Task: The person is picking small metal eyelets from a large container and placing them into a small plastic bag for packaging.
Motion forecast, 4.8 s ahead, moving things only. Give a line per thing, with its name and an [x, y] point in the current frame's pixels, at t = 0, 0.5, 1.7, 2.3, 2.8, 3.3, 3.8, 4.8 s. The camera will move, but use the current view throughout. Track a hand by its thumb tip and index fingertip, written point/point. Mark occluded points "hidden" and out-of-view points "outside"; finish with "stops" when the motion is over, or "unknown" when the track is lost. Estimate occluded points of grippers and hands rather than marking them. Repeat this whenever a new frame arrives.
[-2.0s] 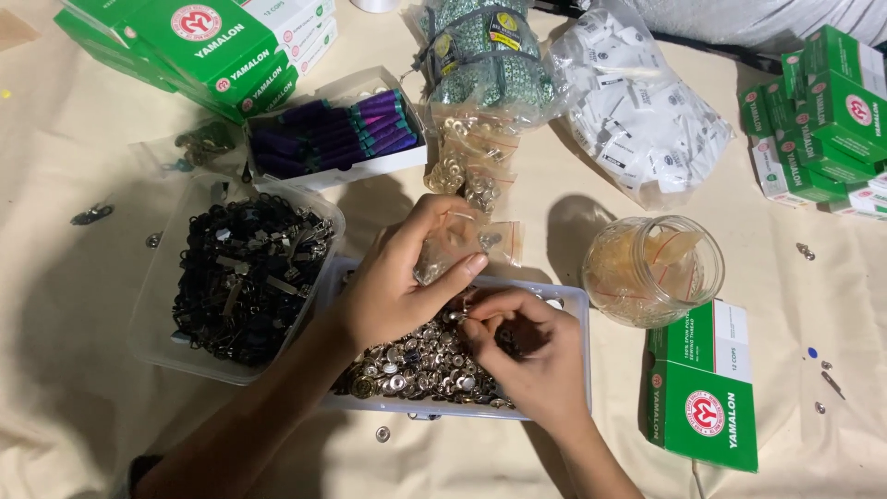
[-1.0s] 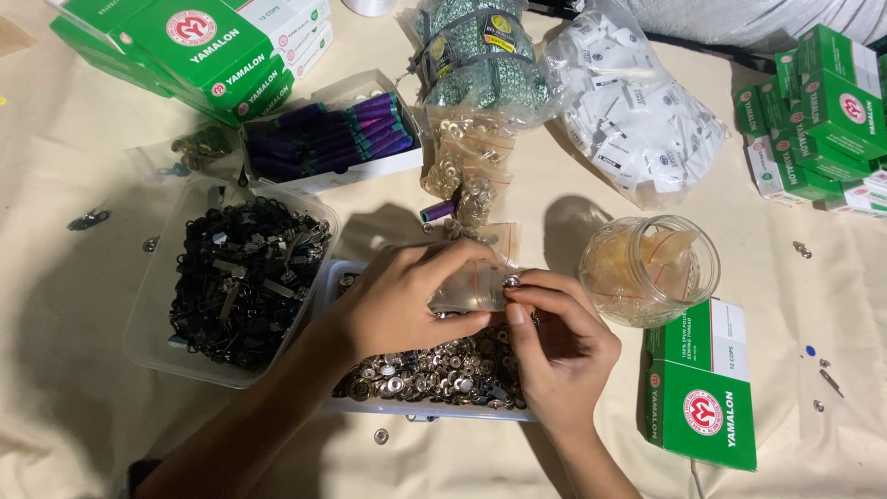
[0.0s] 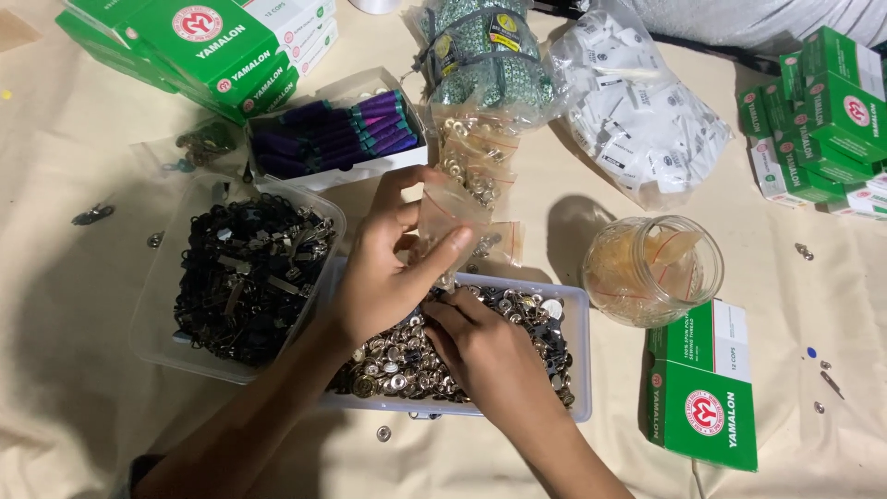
small clear zip bag: [446, 229] [432, 229] [454, 238] [456, 243] [454, 243] [456, 243] [476, 272] [477, 280]
bunch of small metal eyelets: hidden hidden hidden hidden hidden [468, 307] [548, 284] [520, 286]
left hand: [464, 233]/[447, 190] [455, 229]/[460, 204] [462, 247]/[486, 220] [467, 254]/[489, 223] [463, 253]/[486, 220] [463, 253]/[487, 222] [498, 298]/[503, 254] [498, 312]/[501, 260]
right hand: [428, 330]/[425, 307] [427, 330]/[422, 317] [441, 392]/[428, 364] [407, 392]/[406, 368] [414, 365]/[404, 352] [471, 317]/[454, 297] [555, 295]/[545, 269] [510, 296]/[520, 270]

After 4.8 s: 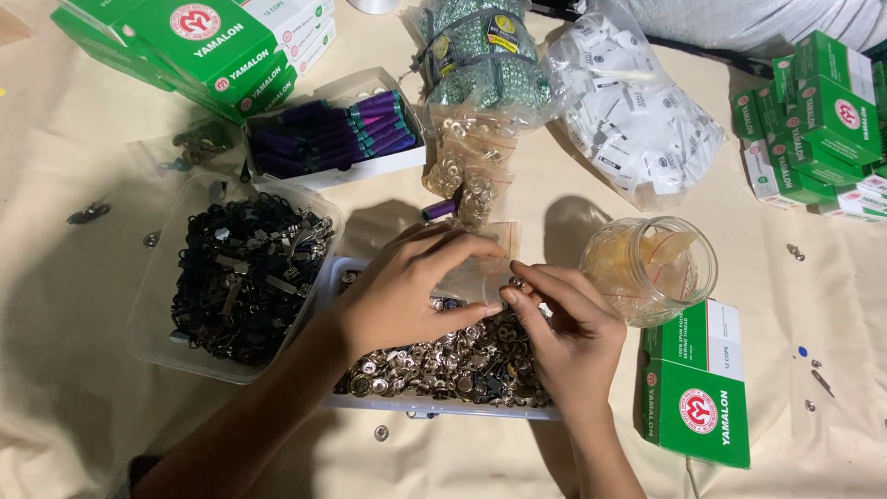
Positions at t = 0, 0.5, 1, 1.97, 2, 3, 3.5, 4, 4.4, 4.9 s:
small clear zip bag: [474, 279] [448, 244] [448, 248] [455, 255] [455, 254] [456, 256] [459, 255] [466, 286] [475, 289] [477, 300]
left hand: [495, 310]/[498, 258] [473, 251]/[470, 208] [476, 256]/[472, 217] [484, 271]/[477, 224] [485, 271]/[478, 223] [485, 272]/[480, 228] [485, 271]/[477, 226] [494, 315]/[500, 262] [493, 321]/[495, 268] [490, 344]/[498, 290]
right hand: [507, 295]/[517, 268] [516, 285]/[504, 258] [480, 302]/[467, 278] [419, 360]/[429, 345] [418, 360]/[429, 346] [422, 357]/[415, 349] [521, 292]/[520, 274] [499, 295]/[507, 279] [539, 293]/[518, 274] [513, 359]/[514, 300]

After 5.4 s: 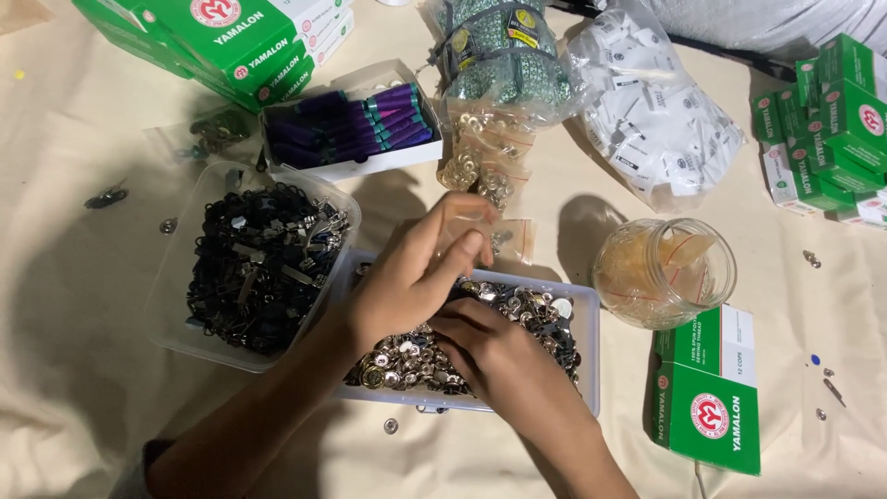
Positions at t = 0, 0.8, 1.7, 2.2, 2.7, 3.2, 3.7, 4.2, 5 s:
small clear zip bag: [463, 238] [468, 241] [469, 242] [469, 242] [469, 243] [470, 243] [469, 245] [466, 244] [477, 264]
bunch of small metal eyelets: hidden hidden hidden hidden hidden hidden hidden [490, 315] [545, 289]
left hand: [479, 237]/[495, 220] [488, 246]/[498, 219] [488, 247]/[498, 221] [491, 247]/[500, 222] [491, 249]/[500, 225] [490, 250]/[501, 223] [489, 251]/[500, 226] [480, 247]/[505, 228] [502, 275]/[506, 244]
right hand: [443, 344]/[425, 325] [462, 354]/[465, 356] [436, 360]/[427, 332] [449, 357]/[420, 337] [430, 362]/[419, 350] [428, 367]/[412, 359] [407, 366]/[408, 362] [486, 319]/[468, 304] [559, 298]/[548, 277]

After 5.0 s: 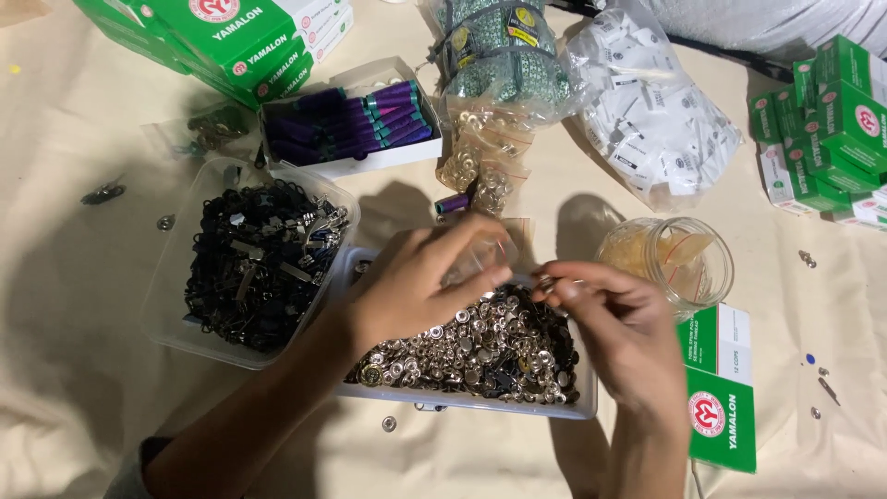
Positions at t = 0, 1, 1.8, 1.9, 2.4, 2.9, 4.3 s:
small clear zip bag: [478, 259] [489, 287] [485, 287] [485, 287] [486, 284] [460, 242] [455, 235]
left hand: [503, 270]/[507, 239] [516, 323]/[495, 286] [515, 314]/[503, 277] [515, 315]/[496, 282] [514, 314]/[512, 270] [490, 245]/[486, 215] [482, 235]/[482, 208]
right hand: [560, 293]/[548, 273] [532, 293]/[526, 255] [528, 295]/[518, 248] [531, 294]/[520, 247] [526, 292]/[527, 253] [523, 289]/[528, 247] [451, 343]/[450, 337]

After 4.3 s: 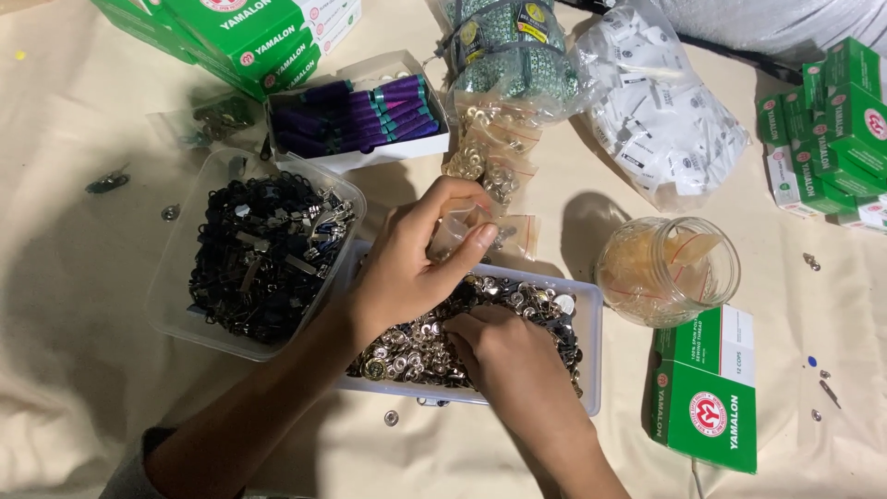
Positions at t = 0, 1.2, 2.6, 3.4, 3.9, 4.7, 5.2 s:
bunch of small metal eyelets: hidden [453, 317] [482, 312] hidden hidden hidden hidden
left hand: [488, 232]/[487, 206] [483, 230]/[487, 210] [467, 218]/[477, 223] [481, 230]/[489, 229] stops
right hand: [453, 341]/[452, 334] [456, 305]/[445, 318] [488, 319]/[496, 313] [431, 338]/[422, 330] [422, 333]/[422, 333] [409, 332]/[413, 322] [443, 308]/[428, 308]

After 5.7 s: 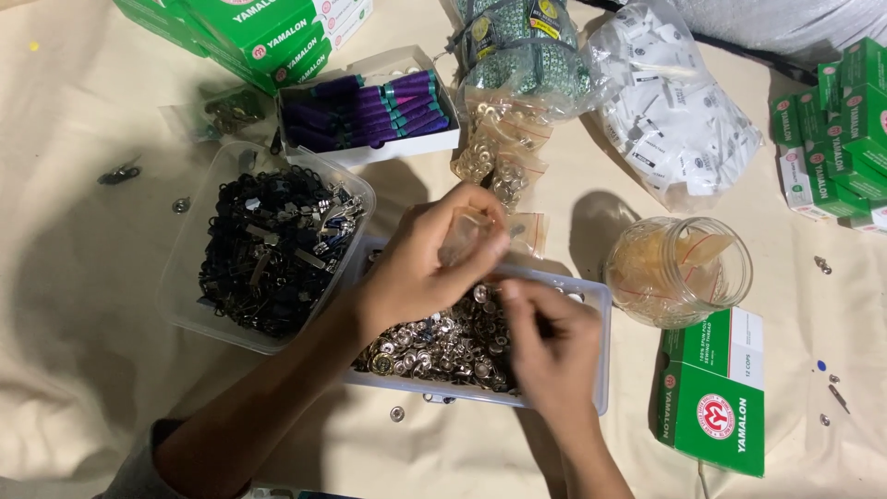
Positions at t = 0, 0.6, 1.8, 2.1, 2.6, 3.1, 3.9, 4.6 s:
small clear zip bag: [470, 237] [502, 277] [503, 291] [505, 289] [506, 290] [488, 237] [477, 214] [471, 216]
bunch of small metal eyelets: hidden [541, 276] [541, 293] [546, 294] [554, 296] hidden hidden hidden
left hand: [505, 242]/[505, 226] [527, 302]/[529, 269] [501, 319]/[502, 283] [511, 317]/[509, 285] [519, 310]/[565, 257] [521, 252]/[522, 178] [508, 225]/[501, 187] [504, 226]/[498, 186]
right hand: [508, 289]/[493, 290] [562, 283]/[551, 266] [570, 333]/[540, 238] [571, 349]/[549, 228] [603, 313]/[570, 259] [565, 283]/[547, 281] [419, 331]/[412, 329] [398, 342]/[396, 342]

